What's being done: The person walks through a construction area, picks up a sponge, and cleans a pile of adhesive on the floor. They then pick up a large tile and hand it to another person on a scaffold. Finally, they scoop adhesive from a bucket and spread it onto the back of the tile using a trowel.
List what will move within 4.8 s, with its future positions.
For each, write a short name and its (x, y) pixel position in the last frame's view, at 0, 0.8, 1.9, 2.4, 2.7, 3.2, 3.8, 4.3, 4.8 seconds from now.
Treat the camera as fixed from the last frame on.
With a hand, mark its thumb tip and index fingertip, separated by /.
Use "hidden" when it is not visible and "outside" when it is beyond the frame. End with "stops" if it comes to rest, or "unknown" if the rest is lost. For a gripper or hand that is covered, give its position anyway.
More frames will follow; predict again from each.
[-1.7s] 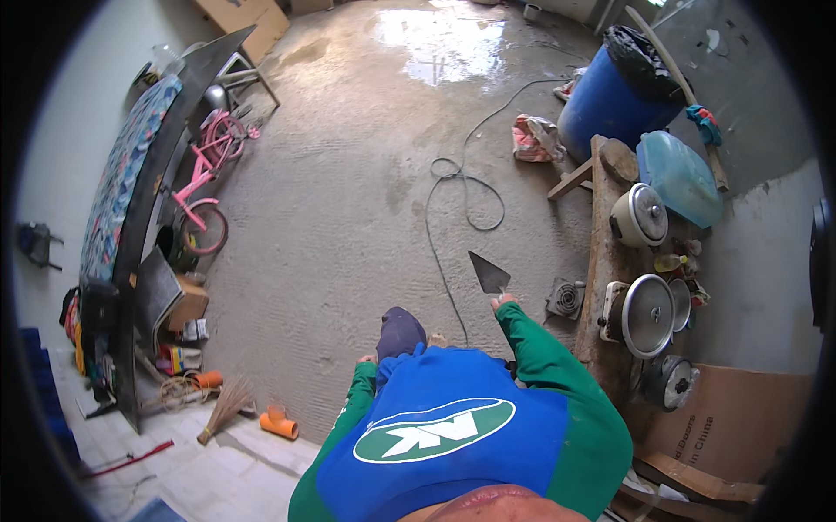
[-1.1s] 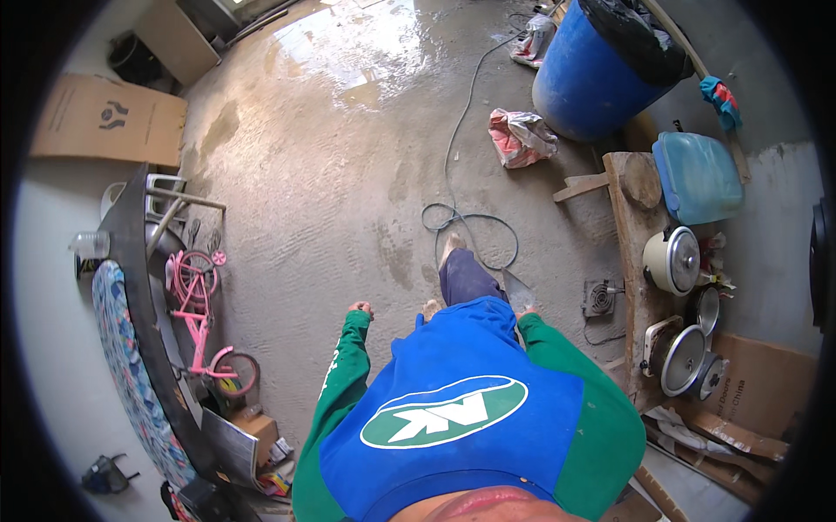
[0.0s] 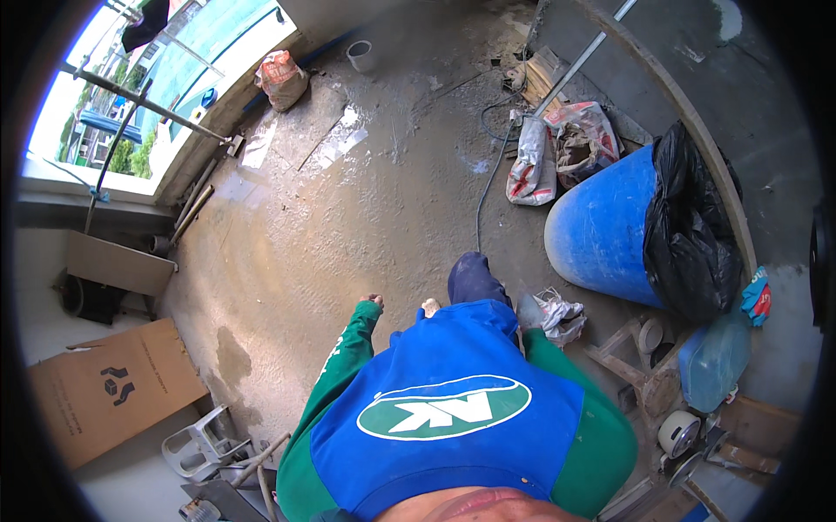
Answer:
pointed trowel with red handle: (529, 312) (495, 31) outside outside (580, 7) outside outside (580, 7) (586, 9)
worn trowel with pale wooden handle: hidden hidden (590, 31) (590, 31) (590, 31) (590, 31) (588, 37) (614, 42) (616, 35)
left hand: (381, 295)/(381, 296) (386, 80)/(387, 83) outside outside outside outside outside (586, 6)/(583, 5) (593, 9)/(590, 9)
right hand: (518, 311)/(526, 313) (489, 40)/(499, 48) outside outside (569, 2)/(573, 8) outside (577, 32)/(580, 38) (611, 42)/(613, 45) (616, 32)/(619, 35)

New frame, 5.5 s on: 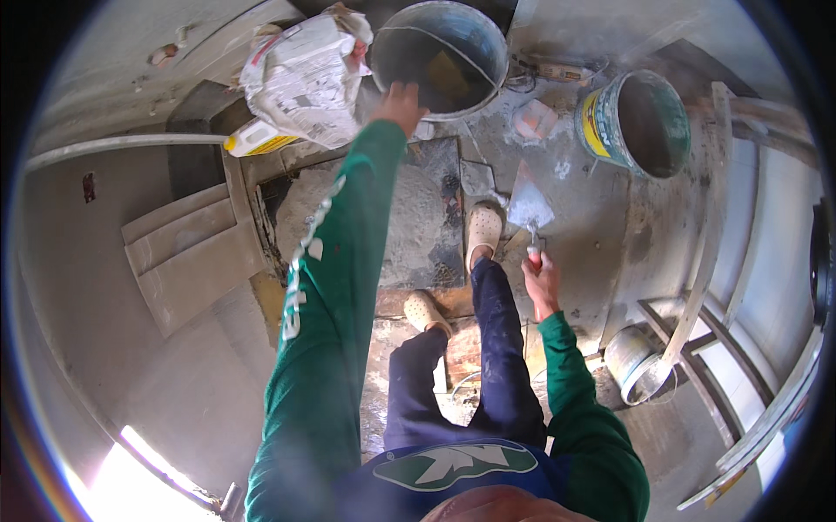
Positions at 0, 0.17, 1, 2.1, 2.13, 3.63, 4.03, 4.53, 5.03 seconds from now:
pointed trowel with red handle: (529, 209) (536, 214) (521, 211) (383, 212) (384, 216) (365, 210) (379, 212) (365, 212) (367, 215)
yellow sponge: (447, 74) (447, 74) (409, 83) (296, 264) (296, 263) (294, 253) (319, 246) (354, 274) (344, 265)
left hand: (429, 115)/(420, 92) (439, 91)/(440, 73) (429, 77)/(425, 66) (292, 254)/(291, 244) (291, 253)/(291, 242) (297, 242)/(295, 228) (324, 235)/(320, 219) (363, 268)/(358, 246) (354, 265)/(343, 238)
right hand: (529, 261)/(534, 260) (535, 260)/(540, 260) (530, 249)/(534, 252) (390, 236)/(399, 227) (391, 240)/(400, 232) (382, 231)/(384, 219) (389, 232)/(394, 226) (378, 247)/(383, 238) (386, 258)/(393, 250)

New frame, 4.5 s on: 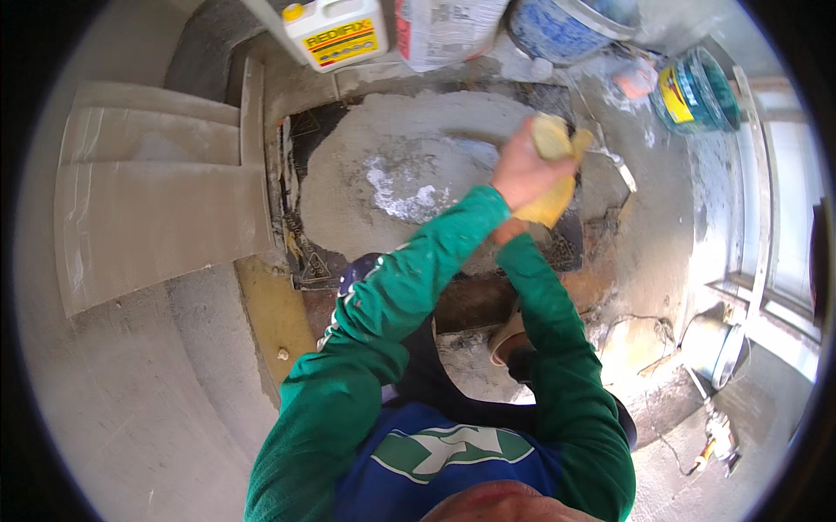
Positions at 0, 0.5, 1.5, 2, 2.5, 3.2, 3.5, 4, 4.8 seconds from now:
pointed trowel with red handle: (475, 154) (480, 157) (490, 164) (481, 153) (514, 165) (459, 174) (457, 174) (438, 183) (480, 219)
yellow sponge: (555, 170) (564, 146) (439, 99) (420, 102) (477, 105) (421, 87) (398, 90) (422, 91) (470, 103)
left hand: (571, 160)/(555, 128) (555, 153)/(537, 107) (472, 89)/(452, 61) (449, 91)/(440, 65) (489, 92)/(495, 78) (441, 84)/(427, 68) (415, 88)/(391, 69) (438, 96)/(414, 73) (493, 105)/(475, 77)
right hand: (490, 206)/(495, 196) (505, 222)/(511, 214) (494, 206)/(500, 189) (492, 190)/(494, 181) (525, 198)/(529, 186) (489, 203)/(488, 187) (487, 206)/(479, 182) (473, 209)/(470, 200) (515, 247)/(506, 219)

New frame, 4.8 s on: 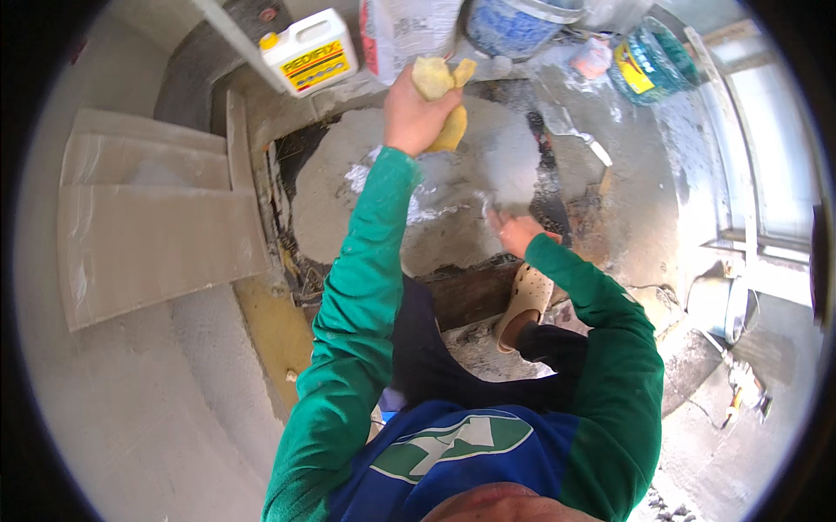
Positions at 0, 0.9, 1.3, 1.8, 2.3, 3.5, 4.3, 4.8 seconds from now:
pointed trowel with red handle: (470, 209) (482, 167) (484, 147) (591, 192) (552, 193) (543, 104) stops
yellow sponge: (444, 102) (456, 106) (438, 104) (441, 137) (494, 204) (509, 15) stops
left hand: (462, 91)/(443, 69) (485, 98)/(475, 75) (475, 91)/(458, 71) (509, 115)/(493, 103) (557, 147)/(545, 151) (426, 478)/(408, 470) (615, 83)/(594, 83) (670, 96)/(631, 94)
right hand: (508, 231)/(495, 206) (476, 196)/(475, 196) (504, 187)/(501, 173) (596, 214)/(593, 221) (563, 217)/(559, 220) (588, 126)/(587, 117) (708, 231)/(701, 236) (701, 98)/(699, 107)

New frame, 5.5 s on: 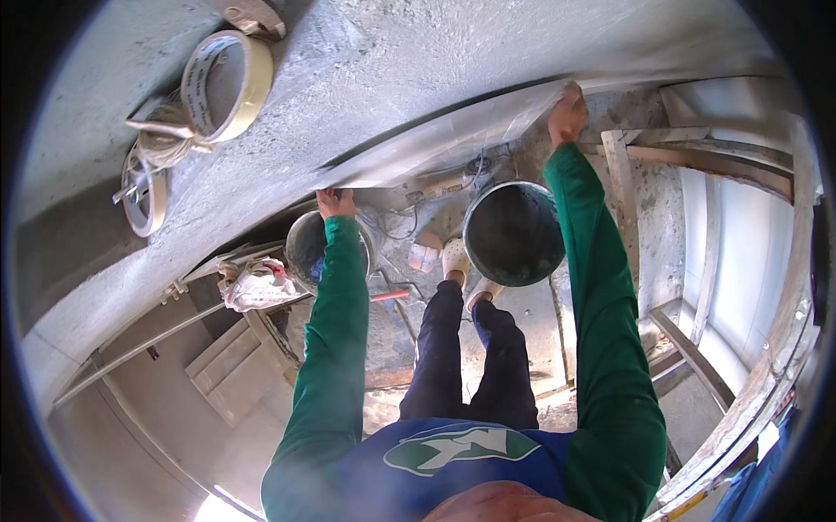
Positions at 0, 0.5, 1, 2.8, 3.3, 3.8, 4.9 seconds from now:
large beige tile: (444, 137) (457, 159) (485, 224) hidden hidden hidden hidden
left hand: (348, 190)/(331, 179) (358, 202)/(352, 197) (255, 288)/(233, 270) unknown
right hand: (571, 88)/(565, 85) (588, 113)/(578, 107) (736, 186)/(717, 165) unknown

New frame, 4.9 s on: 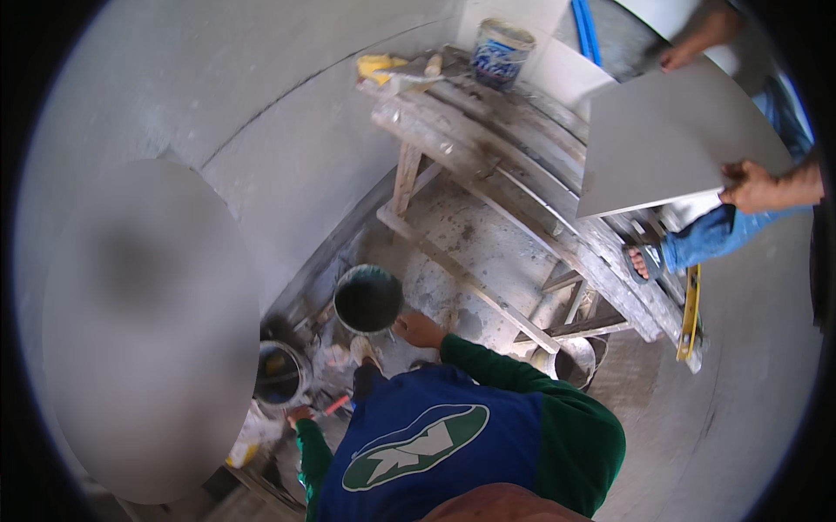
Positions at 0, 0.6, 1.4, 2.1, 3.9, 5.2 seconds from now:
left hand: (320, 410)/(315, 407) (405, 456)/(403, 456) (417, 475)/(417, 476) (409, 465)/(409, 465) (360, 435)/(365, 435) (334, 408)/(331, 407)
right hand: (403, 326)/(410, 327) (429, 391)/(434, 386) (420, 401)/(426, 394) (503, 377)/(506, 372) (456, 375)/(463, 371) (373, 265)/(377, 261)

